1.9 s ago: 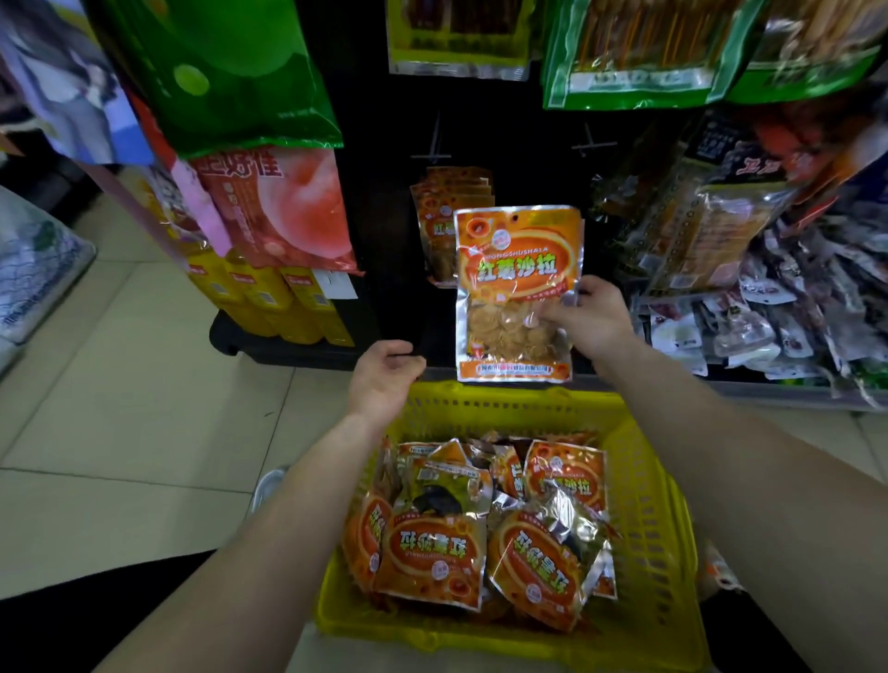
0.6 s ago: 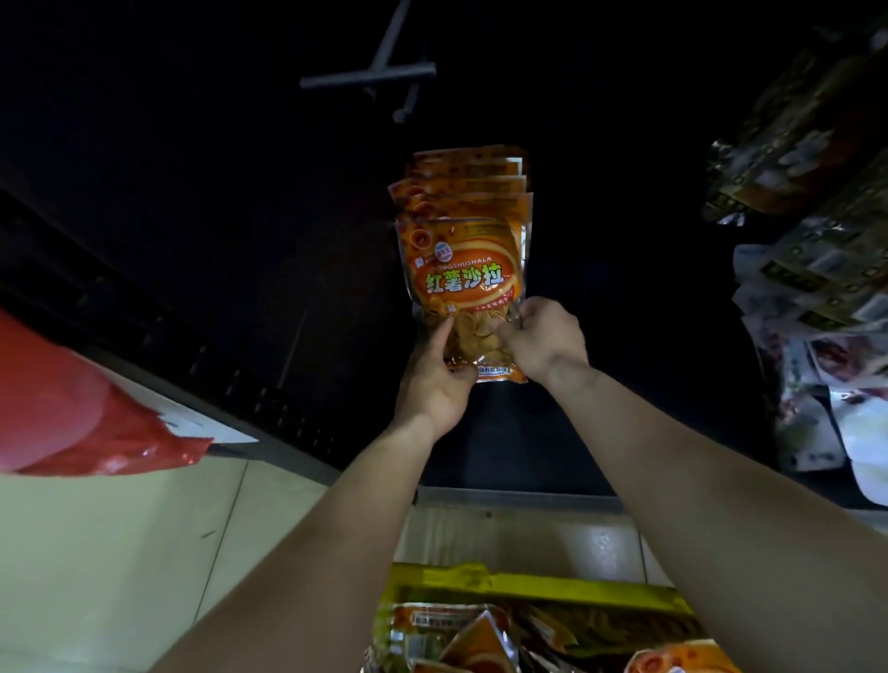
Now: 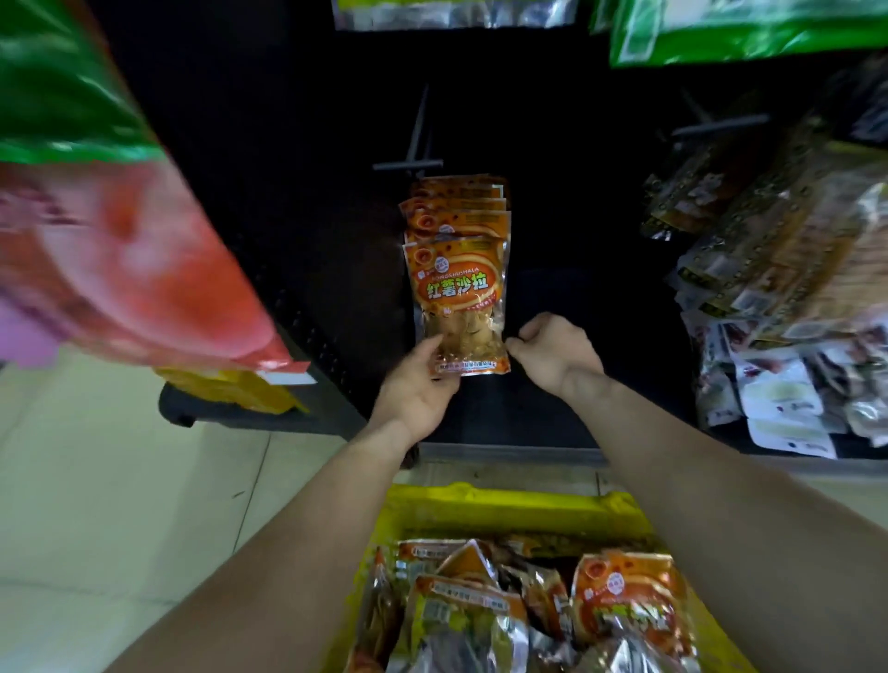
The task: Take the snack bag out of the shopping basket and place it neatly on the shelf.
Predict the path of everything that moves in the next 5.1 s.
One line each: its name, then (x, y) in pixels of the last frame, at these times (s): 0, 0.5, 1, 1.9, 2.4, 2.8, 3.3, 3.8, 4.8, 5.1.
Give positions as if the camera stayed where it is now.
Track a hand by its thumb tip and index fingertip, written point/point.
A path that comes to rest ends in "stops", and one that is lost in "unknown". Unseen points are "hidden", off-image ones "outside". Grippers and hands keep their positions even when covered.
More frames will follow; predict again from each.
orange snack bag: (459, 305) (455, 354) stops
orange snack bag: (462, 631) (462, 631) (453, 614) (480, 564) (433, 523) (444, 530) (475, 510) (506, 535) (511, 469) (497, 461)
orange snack bag: (624, 655) (624, 655) (624, 655) (624, 655) outside (582, 670) outside (582, 640) (549, 608) (544, 591)
left hand: (455, 370)/(442, 332) (429, 624)/(412, 568) outside/(403, 659) (447, 632)/(445, 611) (390, 570)/(395, 585) (400, 602)/(405, 594) (439, 599)/(455, 620) (518, 655)/outside (492, 590)/(496, 622) (504, 613)/(500, 601)
right hand: (507, 335)/(521, 344) (588, 612)/(591, 598) outside (659, 659)/(656, 627) outside outside outside (615, 628)/(618, 634) (607, 640)/(614, 587) (606, 601)/(605, 577)

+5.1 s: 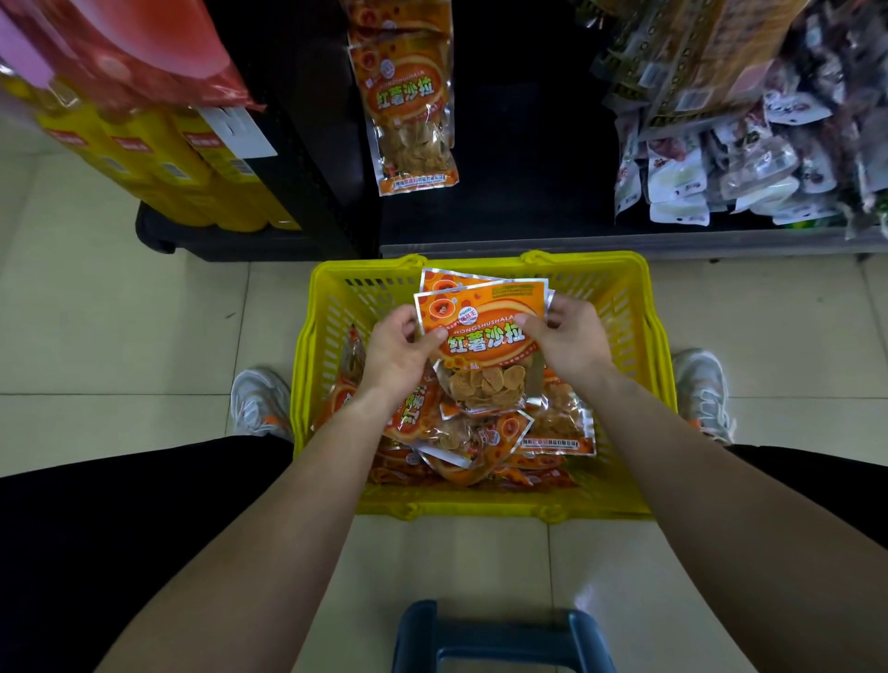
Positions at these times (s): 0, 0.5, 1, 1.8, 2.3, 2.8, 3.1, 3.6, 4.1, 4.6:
orange snack bag: (455, 280) (449, 263) hidden hidden hidden hidden hidden hidden hidden hidden
orange snack bag: (484, 347) (477, 338) (464, 277) (502, 129) (485, 121) (483, 126) (472, 125) (499, 96) (501, 105) (440, 171)
left hand: (444, 330)/(441, 320) (428, 303)/(429, 319) (398, 238)/(400, 259) (416, 251)/(408, 255) (373, 193)/(364, 208) (379, 215)/(366, 207) (393, 219)/(378, 210) (393, 226)/(388, 213) (397, 241)/(401, 252) (416, 192)/(380, 168)
right hand: (515, 314)/(518, 305) (506, 332)/(512, 313) (507, 267)/(513, 250) (562, 115)/(573, 85) (543, 123)/(560, 103) (545, 110)/(553, 92) (538, 106)/(548, 90) (560, 96)/(575, 72) (559, 104)/(571, 84) (507, 141)/(507, 119)

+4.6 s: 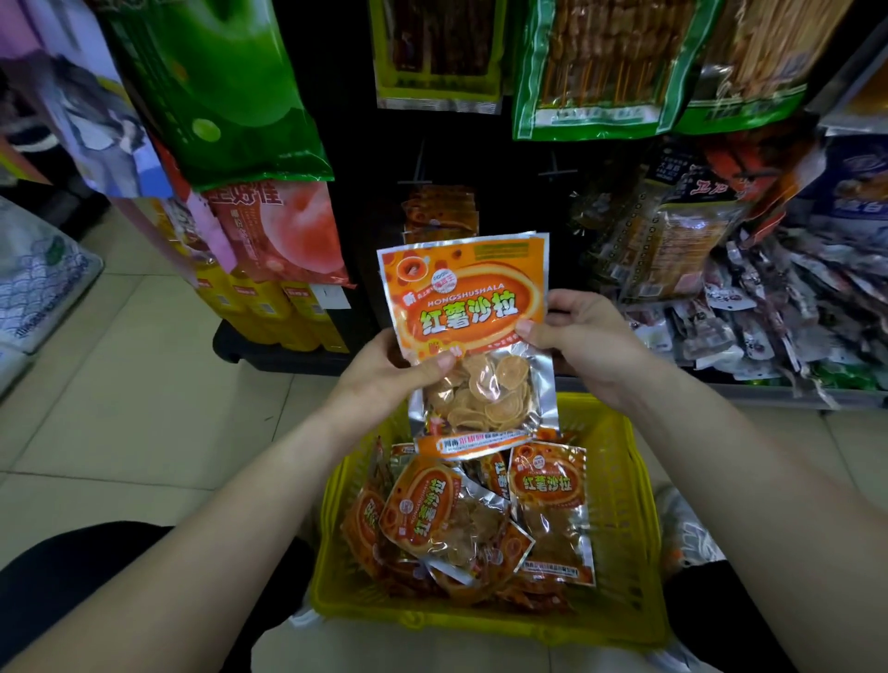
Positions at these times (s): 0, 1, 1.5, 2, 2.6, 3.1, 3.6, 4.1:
orange snack bag: hidden (517, 306) (469, 269) (436, 243) stops
orange snack bag: (472, 343) (512, 296) (436, 286) (438, 294) stops
left hand: (458, 359)/(431, 334) (417, 349)/(399, 339) (443, 336)/(428, 314) (448, 335)/(429, 309) (442, 332)/(427, 306) (423, 365)/(411, 339) (393, 485)/(386, 457) (370, 483)/(369, 466)
right hand: (515, 327)/(516, 314) (534, 284)/(546, 279) (451, 282)/(456, 274) (452, 311)/(479, 309) (459, 312)/(468, 307) (483, 333)/(494, 325) (479, 486)/(483, 481) (447, 530)/(467, 478)

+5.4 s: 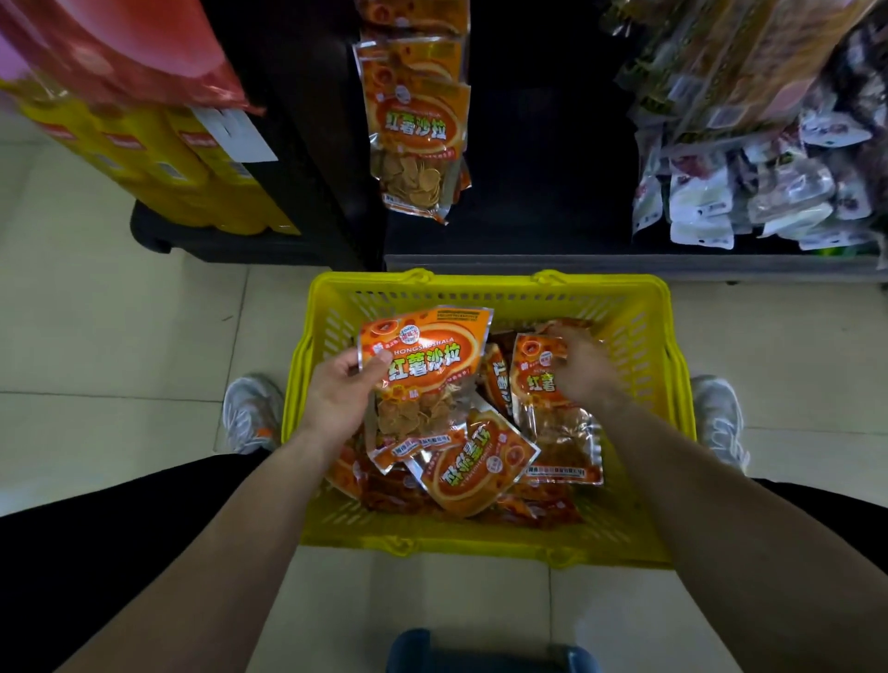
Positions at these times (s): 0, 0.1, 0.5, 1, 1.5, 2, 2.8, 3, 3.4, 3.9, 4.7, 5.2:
orange snack bag: (420, 384) (420, 385) (433, 371) (438, 321) (433, 317) (422, 284) (381, 232) (360, 200) (366, 208) (396, 221) (469, 260) (506, 150)
orange snack bag: (555, 405) (554, 407) (542, 405) (577, 392) (563, 328) (566, 299) (518, 196) (533, 199) (486, 207) (447, 223) (455, 256) (504, 132)
left hand: (388, 350)/(397, 357) (387, 351)/(397, 356) (396, 340)/(403, 353) (397, 276)/(411, 289) (417, 252)/(438, 277) (473, 251)/(438, 211) (328, 137)/(335, 152) (268, 112)/(292, 128) (296, 123)/(351, 125) (335, 146)/(338, 143) (358, 225)/(357, 212) (341, 255)/(341, 240)
right hand: (552, 362)/(552, 331) (545, 362)/(552, 334) (544, 352)/(543, 353) (587, 343)/(585, 347) (550, 240)/(570, 242) (519, 209)/(547, 171) (554, 145)/(560, 163) (564, 134)/(576, 163) (516, 139)/(522, 132) (471, 158)/(522, 154) (513, 133)/(512, 130) (521, 38)/(529, 45)

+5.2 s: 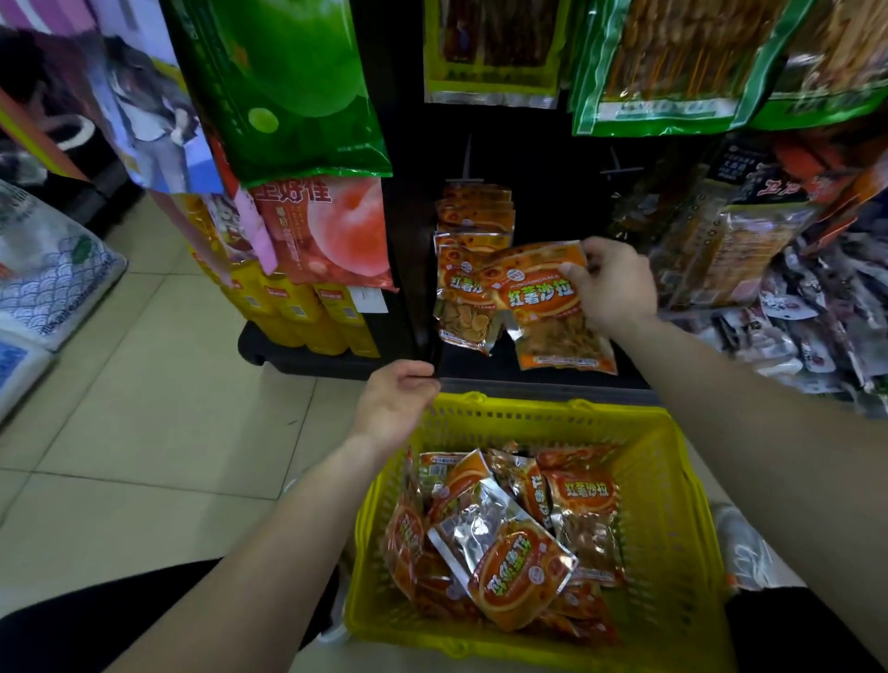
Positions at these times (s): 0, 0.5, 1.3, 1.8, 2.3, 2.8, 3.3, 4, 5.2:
orange snack bag: (544, 309) (465, 300) hidden hidden hidden hidden hidden hidden hidden
orange snack bag: (551, 308) (470, 302) (472, 323) (467, 331) stops
orange snack bag: (405, 534) (405, 534) (405, 534) (405, 534) (408, 538) (451, 453) (476, 447) (444, 438) (431, 426)
orange snack bag: (502, 552) (502, 552) (502, 552) (502, 552) (502, 552) (502, 552) (502, 552) (502, 552) (491, 534)
left hand: (437, 382)/(434, 370) (475, 355)/(466, 336) (469, 358)/(459, 340) (389, 461)/(382, 441) (348, 497)/(347, 482) (400, 472)/(395, 467) (432, 434)/(426, 432) (424, 437)/(416, 436) (412, 424)/(403, 425)
right hand: (564, 261)/(567, 262) (485, 270)/(485, 266) (512, 325)/(524, 316) (505, 426)/(506, 424) (390, 524)/(394, 517) (465, 412)/(475, 420) (507, 434)/(506, 432) (550, 522)/(558, 523) (510, 487)/(517, 490)

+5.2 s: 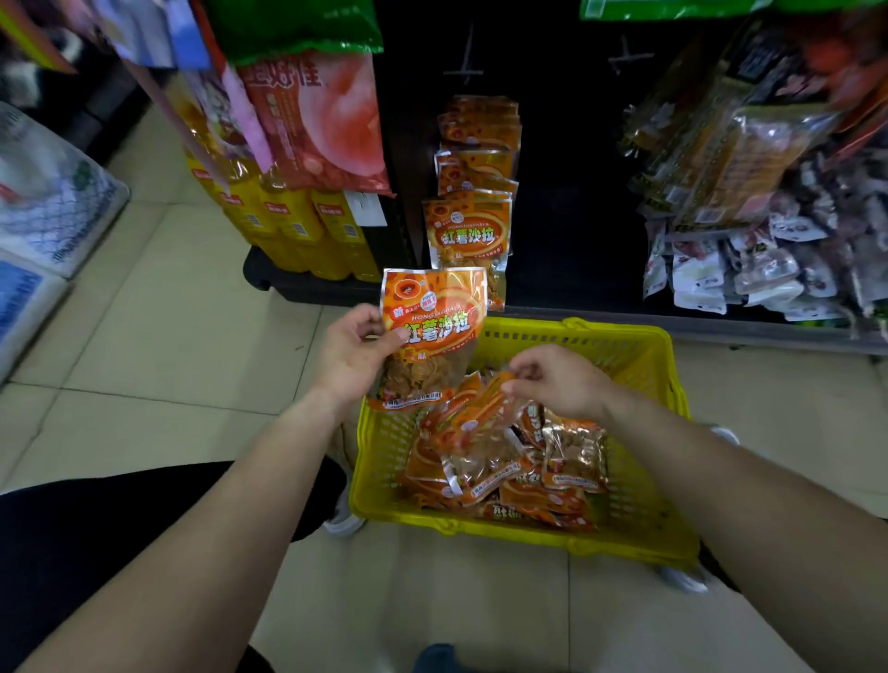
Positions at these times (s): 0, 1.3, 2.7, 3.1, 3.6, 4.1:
orange snack bag: (429, 337) (460, 207) (453, 200) (469, 202) (553, 222) (477, 256)
orange snack bag: (483, 437) (512, 291) (491, 288) (511, 290) (557, 216) (480, 253)
left hand: (408, 326)/(399, 325) (472, 254)/(449, 227) (446, 262)/(441, 244) (454, 259)/(443, 252) (407, 274)/(403, 265) (460, 282)/(447, 268)
right hand: (501, 388)/(507, 391) (558, 196)/(553, 210) (526, 257)/(547, 239) (551, 263)/(554, 242) (582, 200)/(587, 183) (497, 229)/(499, 218)

